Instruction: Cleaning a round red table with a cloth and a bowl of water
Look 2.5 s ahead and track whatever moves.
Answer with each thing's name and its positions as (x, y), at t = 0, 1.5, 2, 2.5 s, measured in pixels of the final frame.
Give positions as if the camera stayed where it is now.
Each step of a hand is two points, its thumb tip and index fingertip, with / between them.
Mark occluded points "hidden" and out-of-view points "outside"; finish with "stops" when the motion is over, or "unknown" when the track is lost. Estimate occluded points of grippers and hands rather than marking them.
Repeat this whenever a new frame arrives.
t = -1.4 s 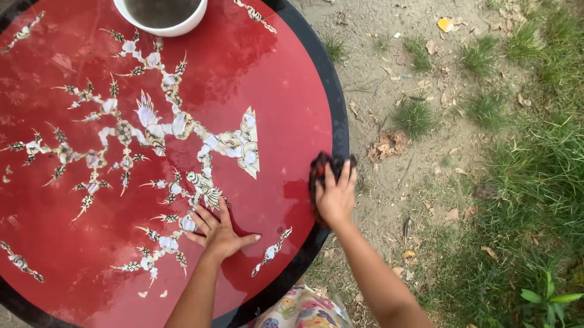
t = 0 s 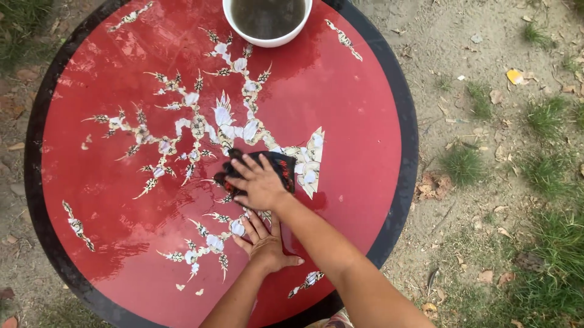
black and red patterned cloth: (260, 173) (329, 242) (332, 225) (266, 308)
left hand: (303, 264)/(273, 211) (300, 267)/(271, 210) (275, 259)/(263, 230) (250, 299)/(250, 294)
right hand: (235, 193)/(229, 173) (307, 249)/(310, 230) (305, 229)/(309, 211) (280, 318)/(258, 303)

